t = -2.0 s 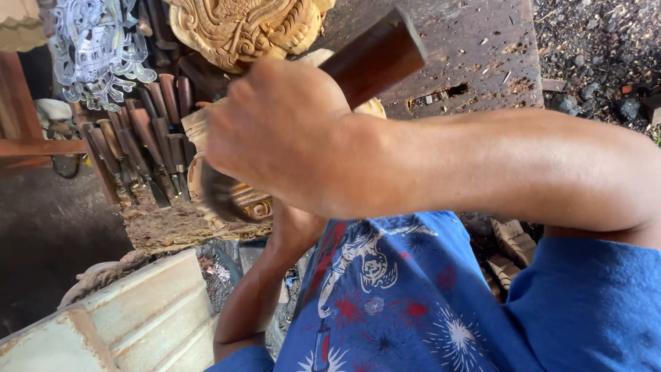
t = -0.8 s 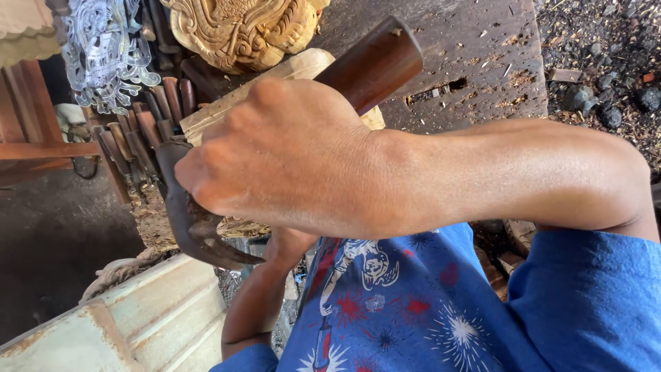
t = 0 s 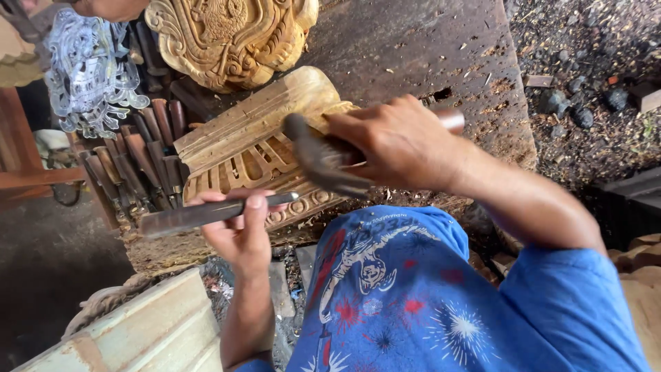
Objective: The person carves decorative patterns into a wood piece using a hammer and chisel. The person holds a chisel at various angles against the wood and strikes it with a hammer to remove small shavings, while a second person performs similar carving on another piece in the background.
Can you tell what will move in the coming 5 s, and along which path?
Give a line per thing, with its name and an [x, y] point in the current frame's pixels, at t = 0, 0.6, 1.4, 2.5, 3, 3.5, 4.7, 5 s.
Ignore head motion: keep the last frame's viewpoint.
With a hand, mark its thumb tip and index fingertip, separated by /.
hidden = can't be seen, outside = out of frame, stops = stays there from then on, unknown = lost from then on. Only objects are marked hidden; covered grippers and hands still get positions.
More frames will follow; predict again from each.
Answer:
claw hammer with dark wooden handle: [362, 145] [471, 128] [462, 118] [459, 143] [472, 144] stops
wide chisel with dark tapered handle: [219, 212] [214, 217] [220, 218] [148, 189] [139, 197] stops
carved wooden block with slots and bead border: [277, 155] [277, 155] [277, 155] [277, 155] [283, 164] [294, 167] [275, 165] [275, 165]
left hand: [257, 197]/[231, 190] [248, 204]/[220, 199] [255, 207]/[230, 203] [164, 199]/[143, 196] [192, 210]/[204, 191] [175, 210]/[175, 204] [175, 199]/[171, 201] [134, 229]/[134, 227]
right hand: [333, 157]/[341, 143] [442, 147]/[464, 137] [444, 136]/[453, 121] [378, 147]/[379, 117] [394, 118]/[372, 102] [403, 127]/[389, 110] [452, 118]/[447, 115] [442, 100]/[437, 93]

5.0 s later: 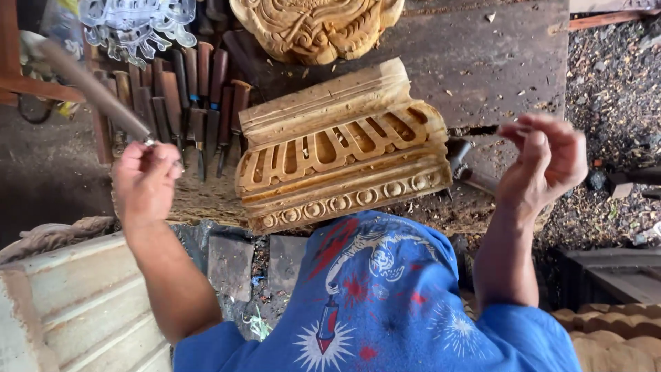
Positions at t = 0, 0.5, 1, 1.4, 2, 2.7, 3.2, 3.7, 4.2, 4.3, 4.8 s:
narrow chisel with long dark handle: [103, 100] [332, 113] [331, 117] [333, 119] [329, 120] [319, 119] [321, 124] [323, 143] [345, 125] [347, 121] [339, 128]
left hand: [173, 149]/[172, 147] [356, 175]/[346, 164] [356, 173]/[348, 151] [354, 168]/[349, 157] [355, 167]/[341, 149] [350, 171]/[328, 131] [352, 174]/[325, 145] [347, 189]/[324, 158] [364, 143]/[350, 111] [354, 135]/[347, 109] [316, 102]/[326, 90]
right hand: [536, 130]/[531, 123] [323, 79]/[320, 26] [327, 90]/[320, 67] [316, 102]/[326, 49] [310, 84]/[305, 51] [294, 85]/[287, 59] [292, 92]/[285, 64] [275, 110]/[258, 94] [325, 92]/[315, 59] [340, 79]/[323, 46] [328, 88]/[314, 47]

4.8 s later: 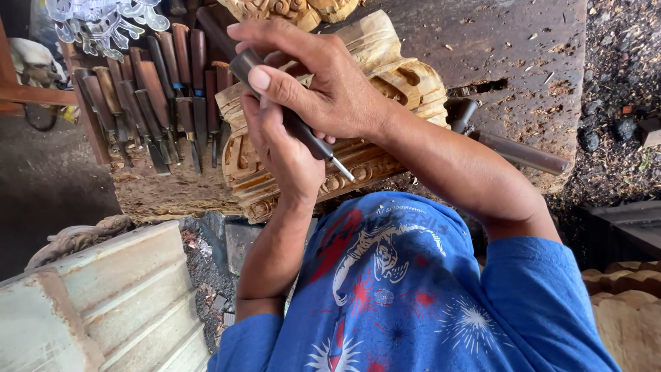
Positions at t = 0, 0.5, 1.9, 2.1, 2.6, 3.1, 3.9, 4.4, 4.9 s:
narrow chisel with long dark handle: [292, 119] [283, 133] [279, 189] [282, 206] [295, 218] hidden hidden hidden [187, 268]
carved wooden block with slots and bead border: [333, 117] [333, 117] [342, 121] [340, 127] [352, 129] stops
left hand: [262, 93]/[278, 76] [258, 132]/[262, 104] [255, 174]/[261, 175] [259, 195]/[267, 195] [284, 215]/[278, 214] [275, 203]/[273, 206] [267, 220]/[268, 219] [237, 199]/[240, 205] [201, 228]/[190, 219]
right hand: [260, 78]/[241, 32] [238, 123]/[214, 82] [441, 91]/[429, 62] [438, 91]/[425, 64] [358, 126]/[365, 88] outside/[140, 327] [139, 363]/[200, 299] [284, 281]/[279, 238] [259, 249]/[243, 198]

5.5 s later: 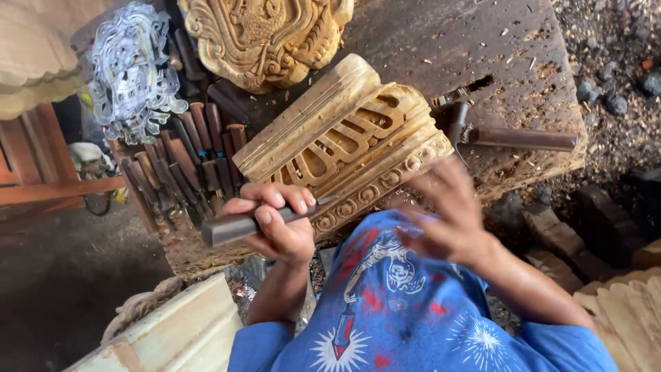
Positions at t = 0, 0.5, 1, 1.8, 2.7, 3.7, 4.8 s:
narrow chisel with long dark handle: [268, 217] [227, 219] [412, 307] [418, 299] [409, 301] [409, 296] [398, 286]
left hand: [266, 212]/[245, 202] [252, 216]/[235, 197] [409, 318]/[407, 286] [428, 347]/[411, 300] [415, 351]/[401, 301] [417, 356]/[400, 306] [406, 341]/[388, 290]
right hand: [393, 223]/[397, 201] [364, 227]/[370, 199] [532, 366]/[496, 277] [458, 363]/[414, 315] outside/[403, 324] outside/[406, 319] [424, 367]/[392, 304]

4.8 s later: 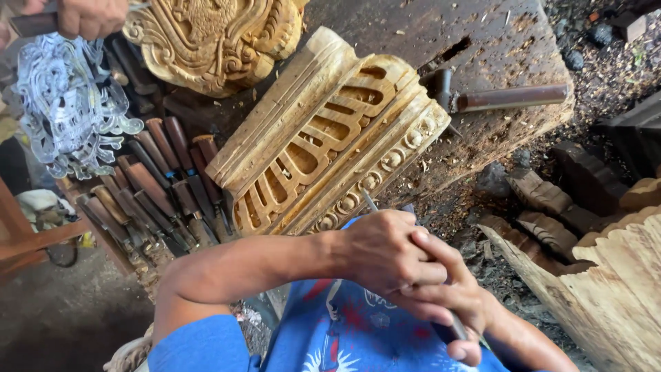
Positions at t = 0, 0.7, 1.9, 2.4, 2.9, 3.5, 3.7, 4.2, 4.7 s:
narrow chisel with long dark handle: [416, 271] [407, 264] [299, 95] [284, 102] [265, 116] [276, 108] [301, 98] [290, 95] [293, 96]
carved wooden block with slots and bead border: [324, 139] [324, 139] [324, 139] [310, 141] [292, 145] stops
left hand: [440, 327]/[408, 278] [438, 310]/[409, 270] [263, 73]/[291, 60] [250, 82]/[280, 65] [223, 108]/[256, 91] [235, 85]/[277, 83] [260, 71]/[304, 65] [249, 72]/[294, 71] [263, 72]/[295, 62]
right hand: [462, 348]/[413, 291] [429, 337]/[407, 280] [386, 39]/[372, 24] [378, 73]/[361, 51] [233, 79]/[207, 48] [237, 63]/[231, 57] [269, 40]/[267, 42] [272, 27]/[259, 21] [267, 53]/[253, 32]

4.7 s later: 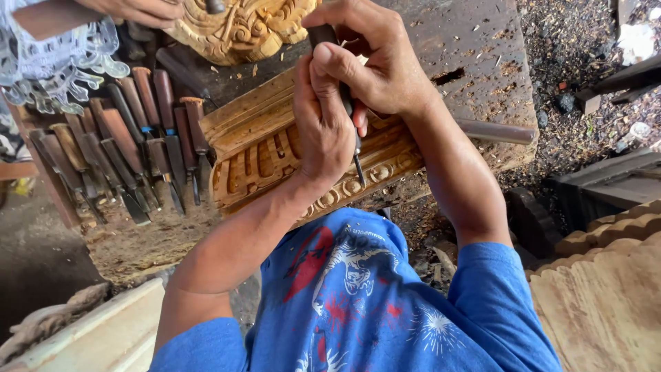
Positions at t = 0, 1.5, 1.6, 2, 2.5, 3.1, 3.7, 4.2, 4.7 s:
narrow chisel with long dark handle: [341, 98] [358, 118] [329, 96] [354, 107] [393, 121] [368, 111] [435, 171] [429, 257] [476, 200]
left hand: [321, 67]/[348, 64] [353, 83]/[382, 80] [323, 65]/[348, 66] [352, 84]/[363, 52] [403, 98]/[422, 78] [371, 90]/[384, 67] [441, 159]/[474, 153] [443, 274]/[455, 248] [507, 230]/[518, 176]
right hand: [331, 50]/[319, 23] outside/[350, 26] unknown

